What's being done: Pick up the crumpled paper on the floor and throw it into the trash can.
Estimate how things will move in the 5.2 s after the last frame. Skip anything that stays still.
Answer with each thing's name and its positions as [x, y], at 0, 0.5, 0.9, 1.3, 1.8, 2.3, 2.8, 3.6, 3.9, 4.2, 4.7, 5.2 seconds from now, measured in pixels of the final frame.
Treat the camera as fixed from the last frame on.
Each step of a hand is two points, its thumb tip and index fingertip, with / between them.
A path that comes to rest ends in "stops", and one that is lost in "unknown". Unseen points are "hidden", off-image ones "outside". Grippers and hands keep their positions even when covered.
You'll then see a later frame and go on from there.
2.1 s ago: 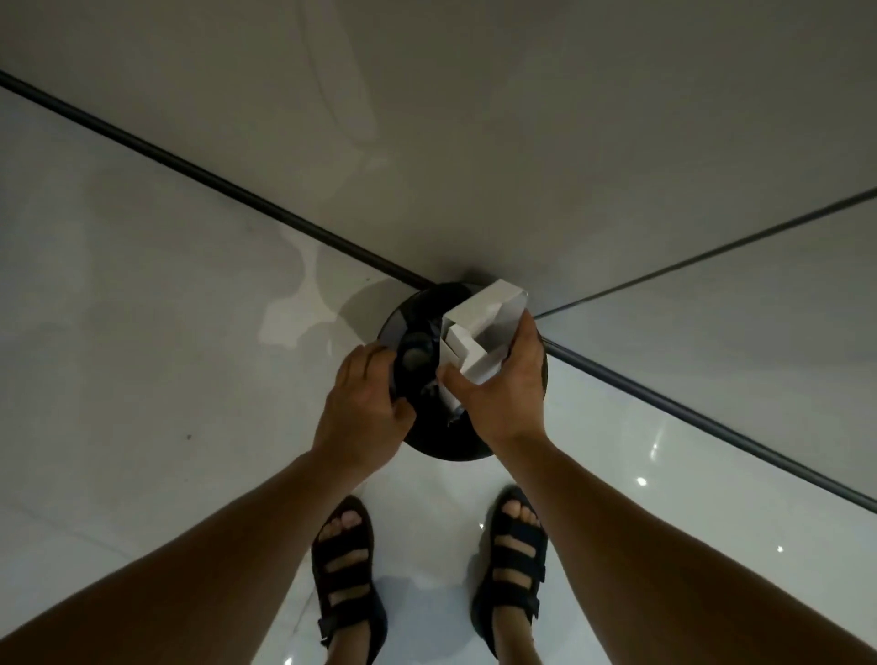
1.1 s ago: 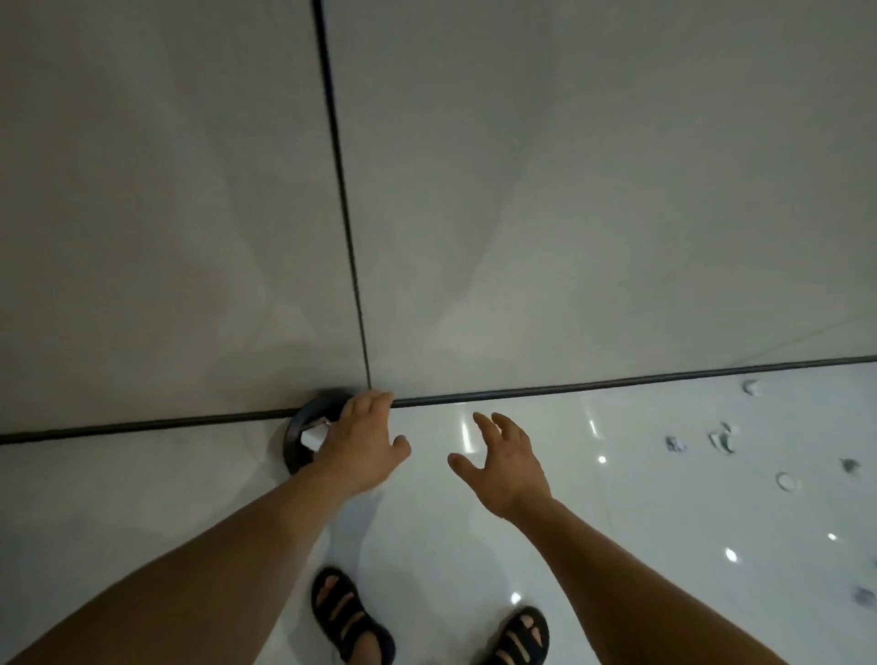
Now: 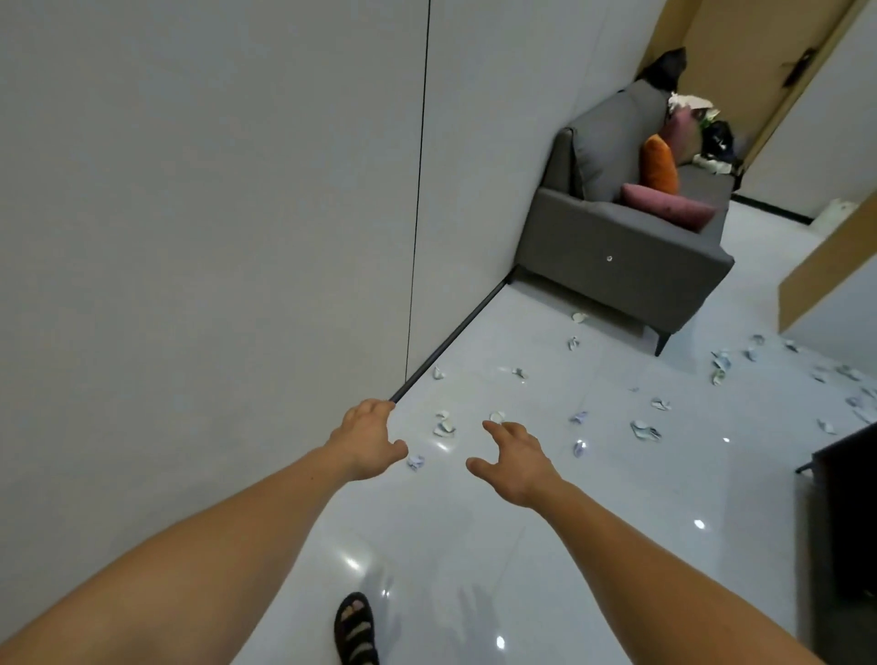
crumpled lilac paper: [415, 462] [415, 462] [415, 462] [415, 462] [422, 463] [419, 470] [416, 477] [393, 416] [378, 411] [303, 477] outside outside
crushed blue and white paper cup: [444, 431] [444, 431] [444, 431] [444, 431] [442, 439] [416, 445] [389, 488] [369, 418] [350, 436] [272, 559] outside outside
left hand: [403, 442]/[388, 401] [407, 355]/[396, 329] [427, 338]/[410, 328] [435, 398]/[419, 394] [431, 447]/[420, 445] [423, 439]/[416, 442] [396, 484]/[386, 482] [382, 414]/[362, 412] [363, 427]/[336, 432] [283, 543]/[253, 557] outside outside
right hand: [469, 458]/[487, 419] [454, 366]/[466, 342] [469, 348]/[467, 333] [455, 391]/[452, 377] [448, 442]/[439, 431] [419, 451]/[416, 438] [422, 474]/[412, 471] [393, 407]/[377, 396] [386, 405]/[362, 395] [317, 480]/[278, 472] outside outside

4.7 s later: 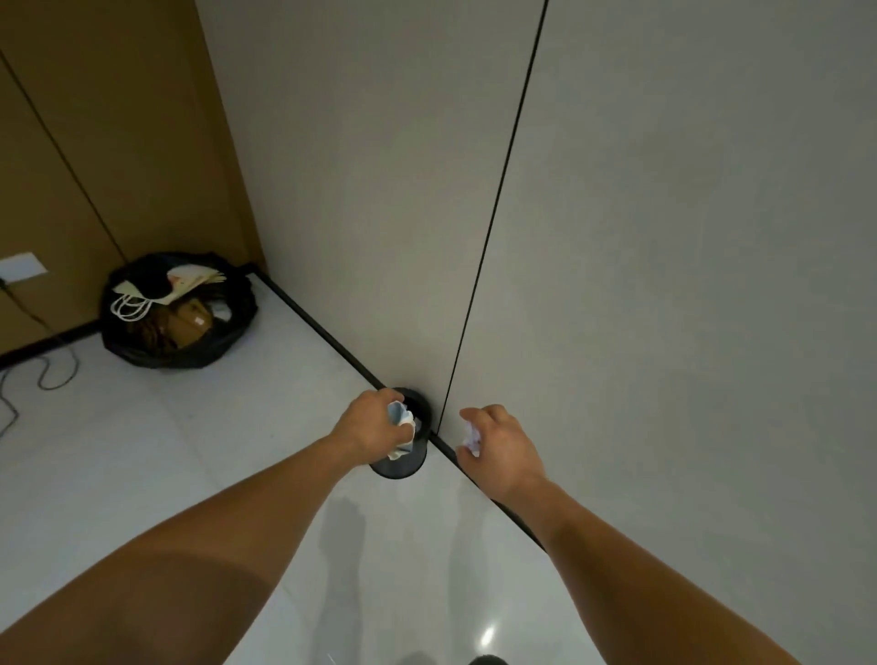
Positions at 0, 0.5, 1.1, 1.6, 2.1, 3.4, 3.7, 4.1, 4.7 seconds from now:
crumpled lilac paper: [473, 439] [431, 367] [409, 406] hidden hidden hidden hidden hidden hidden
crushed blue and white paper cup: [400, 421] [384, 347] [388, 391] [380, 409] hidden hidden hidden hidden hidden
left hand: [410, 427]/[400, 399] [392, 350]/[381, 338] [393, 393]/[388, 384] [381, 414]/[377, 400] [415, 362]/[419, 340] outside outside outside outside
right hand: [464, 442]/[462, 411] [425, 362]/[427, 345] [403, 402]/[407, 394] [400, 418]/[410, 411] [430, 382]/[452, 377] outside outside outside outside

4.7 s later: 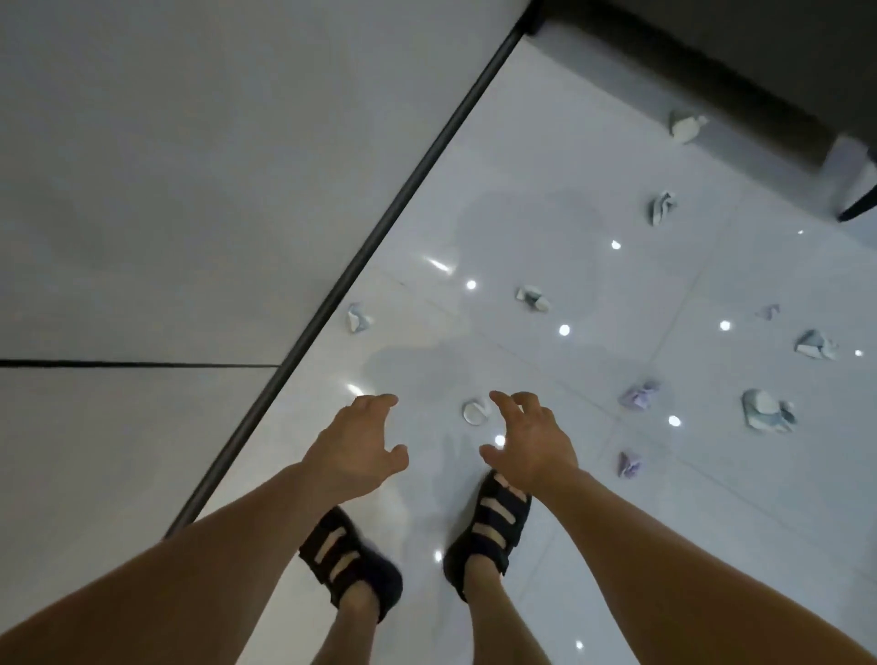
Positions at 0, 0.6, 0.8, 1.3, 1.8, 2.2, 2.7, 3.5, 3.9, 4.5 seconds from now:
small crumpled white paper: [368, 416] [368, 416] [368, 416] [366, 414] [378, 415] [298, 460] hidden hidden hidden hidden
round flattened white paper cup: [474, 411] [460, 421] [407, 422] [311, 449] [321, 413] [179, 508] hidden hidden hidden hidden
left hand: [409, 442]/[392, 389] [430, 440]/[417, 416] [422, 423]/[411, 411] [322, 452]/[311, 437] [331, 415]/[319, 394] [193, 512]/[164, 473] unknown
right hand: [483, 442]/[495, 388] [460, 432]/[460, 403] [403, 448]/[404, 397] [370, 433]/[359, 401] [370, 422]/[366, 400] [274, 489]/[260, 440] unknown

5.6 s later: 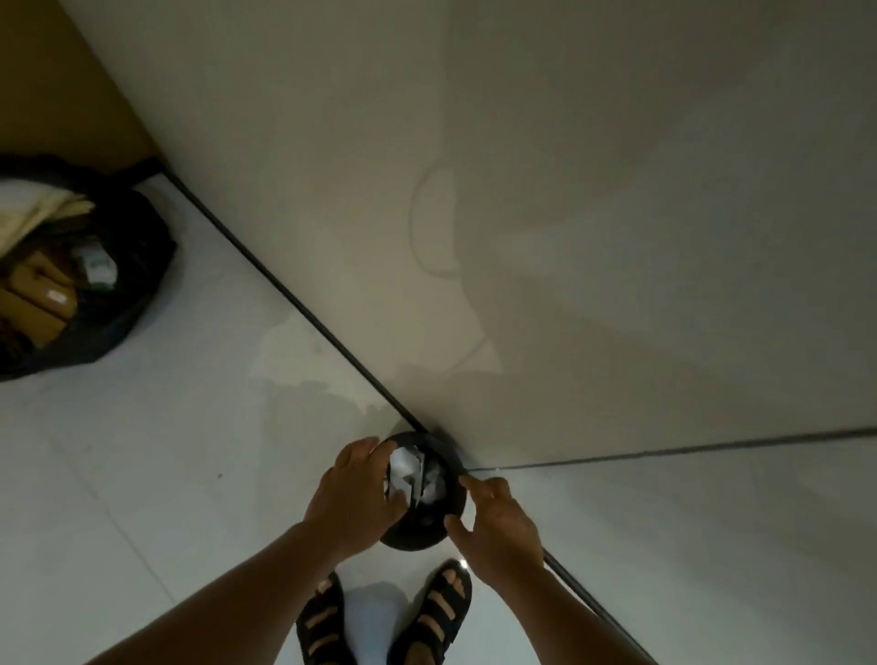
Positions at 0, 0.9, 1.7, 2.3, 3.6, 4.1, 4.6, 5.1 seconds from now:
left hand: [406, 483]/[391, 434] outside unknown

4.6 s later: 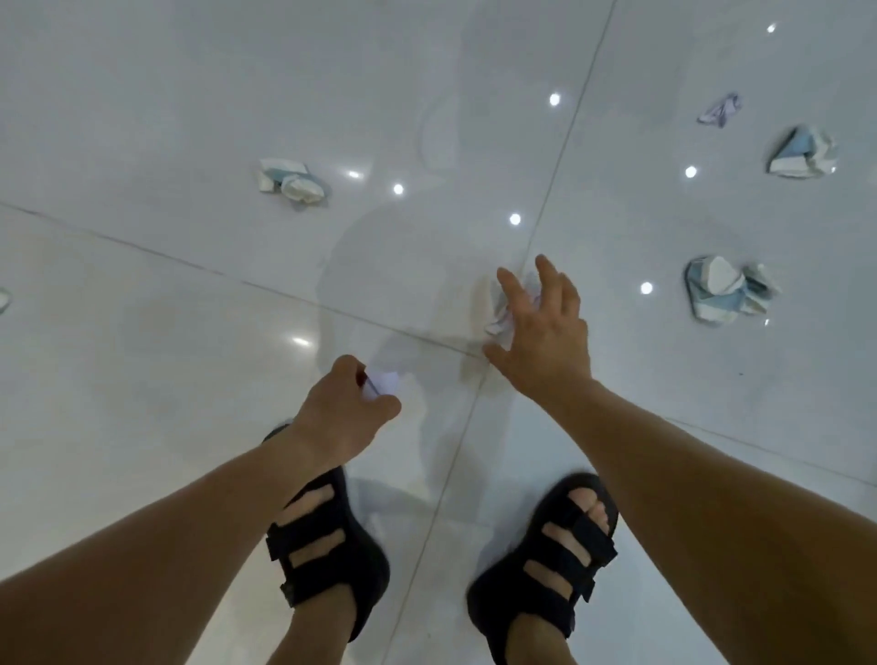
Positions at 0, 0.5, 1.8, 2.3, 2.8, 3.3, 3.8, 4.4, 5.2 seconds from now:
crumpled lilac paper: [382, 384] [293, 331] hidden hidden hidden hidden hidden outside hidden
long crumpled lilac paper: [504, 313] [457, 318] hidden hidden hidden hidden hidden outside hidden
left hand: [395, 394]/[372, 392] [321, 348]/[301, 327] unknown
right hand: [489, 343]/[507, 275] [450, 331]/[450, 282] unknown

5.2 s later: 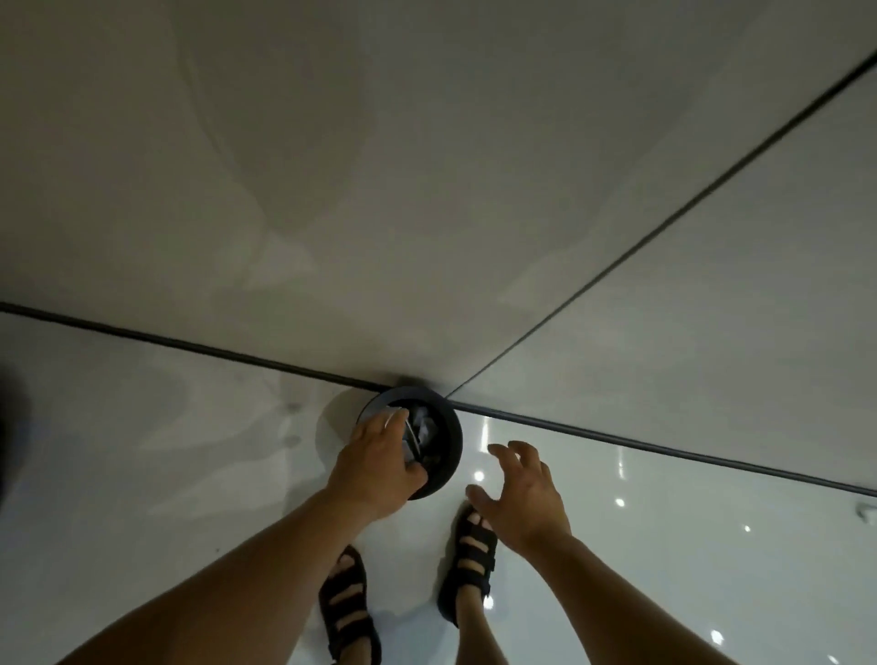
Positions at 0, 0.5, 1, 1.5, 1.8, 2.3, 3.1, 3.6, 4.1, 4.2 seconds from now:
left hand: [422, 460]/[401, 402] [867, 659]/[813, 493] outside outside outside outside outside outside outside outside
right hand: [467, 482]/[489, 438] outside outside outside outside outside outside outside outside outside

